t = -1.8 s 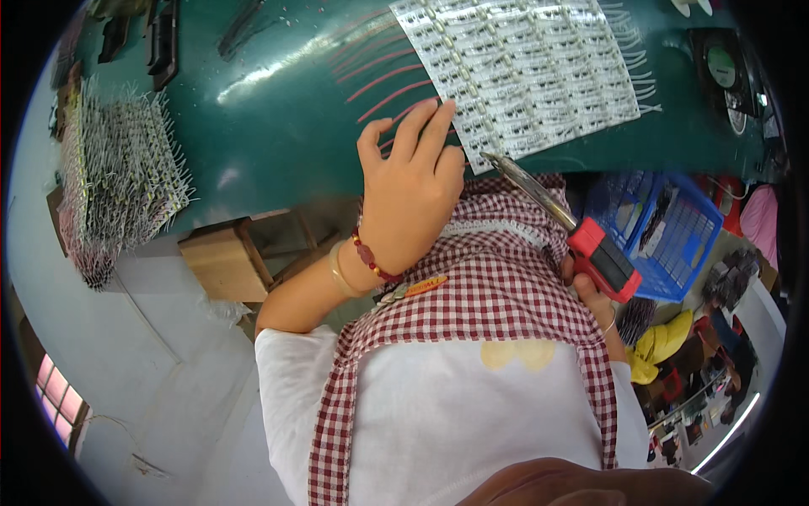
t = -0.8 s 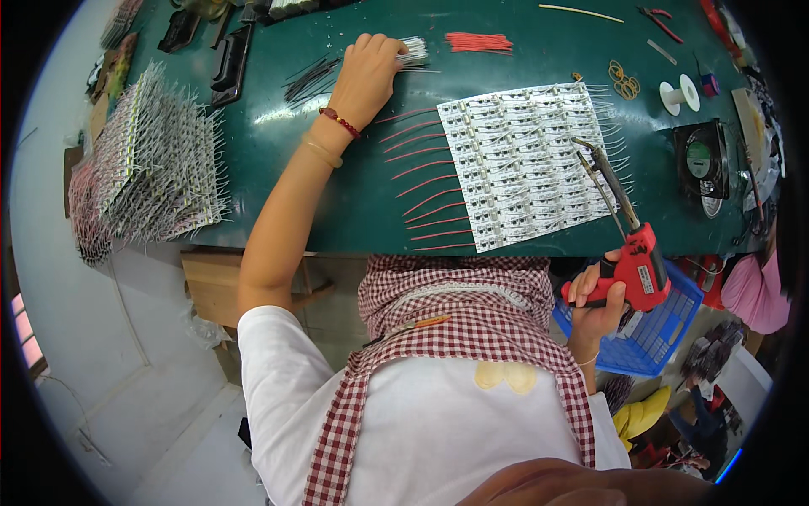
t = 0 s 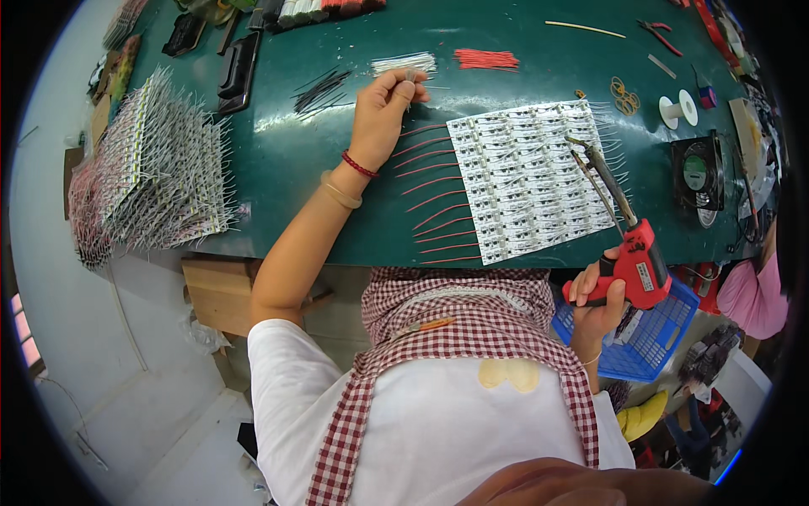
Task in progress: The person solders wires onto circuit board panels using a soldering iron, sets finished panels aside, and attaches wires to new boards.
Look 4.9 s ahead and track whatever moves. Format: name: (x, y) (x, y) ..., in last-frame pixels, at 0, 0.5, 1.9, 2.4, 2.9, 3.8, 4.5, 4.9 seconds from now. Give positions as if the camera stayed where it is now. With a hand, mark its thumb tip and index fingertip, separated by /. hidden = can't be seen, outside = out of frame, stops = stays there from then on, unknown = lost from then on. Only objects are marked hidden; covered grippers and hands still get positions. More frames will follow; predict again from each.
red and black soldering gun: (636, 242) (624, 210) (556, 205) (548, 219) (554, 224) (551, 244) (562, 249) (555, 263)
small bunch of white wires: (417, 83) (427, 101) (448, 139) (454, 151) (454, 150) (459, 165) (460, 170) (461, 179)
left hand: (412, 83)/(423, 77) (422, 108)/(429, 102) (430, 150)/(444, 135) (432, 165)/(451, 150) (433, 165)/(451, 152) (438, 182)/(455, 165) (440, 183)/(453, 172) (443, 190)/(455, 181)
right hand: (626, 281)/(610, 249) (618, 258)/(602, 217) (538, 253)/(542, 248) (531, 268)/(539, 253) (535, 275)/(539, 262) (532, 289)/(535, 284) (547, 289)/(543, 294) (535, 306)/(537, 293)

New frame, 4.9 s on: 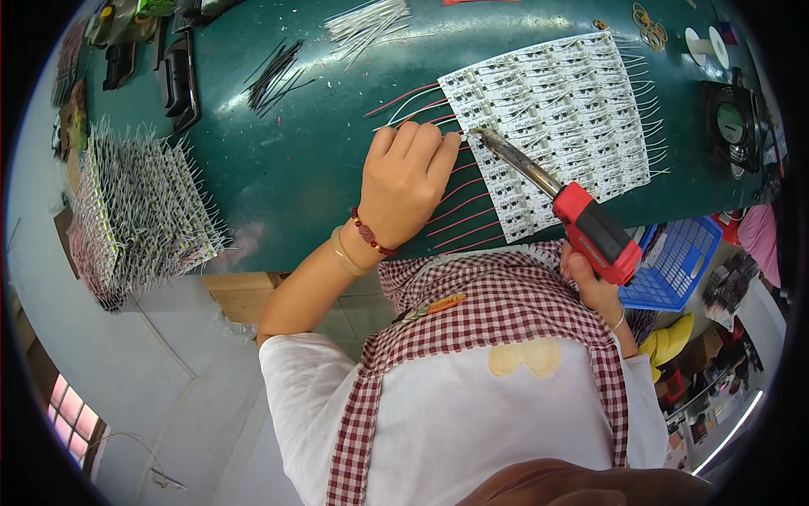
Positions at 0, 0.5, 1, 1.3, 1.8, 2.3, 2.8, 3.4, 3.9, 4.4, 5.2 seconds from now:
red and black soldering gun: (576, 209) (586, 210) (581, 223) (576, 225) (578, 226) (589, 226) (581, 229) (589, 234) (571, 226) (584, 232) (575, 238)
small bunch of white wires: (460, 134) (462, 133) (471, 149) (470, 151) (469, 149) (468, 148) (475, 161) (475, 161) (473, 159) (474, 161) (476, 173)
left hand: (442, 150)/(453, 138) (443, 152)/(453, 139) (452, 169)/(464, 153) (451, 169)/(467, 154) unknown
right hand: (559, 258)/(561, 242) (565, 262)/(562, 243) (563, 272)/(563, 257) (559, 270)/(560, 256) (560, 270)/(560, 253) (565, 276)/(560, 256) (562, 275)/(559, 268) (566, 277)/(561, 269) (555, 268)/(555, 254) (564, 276)/(562, 261) (558, 279)/(557, 268)

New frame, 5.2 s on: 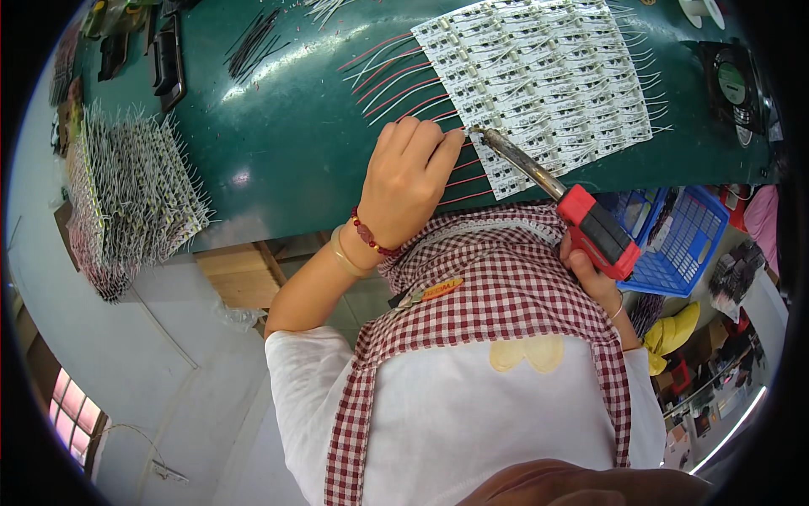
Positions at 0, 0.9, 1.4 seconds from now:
red and black soldering gun: (579, 209) (587, 221) (590, 223)
right hand: (561, 254)/(560, 243) (568, 267)/(567, 253) (569, 268)/(568, 258)

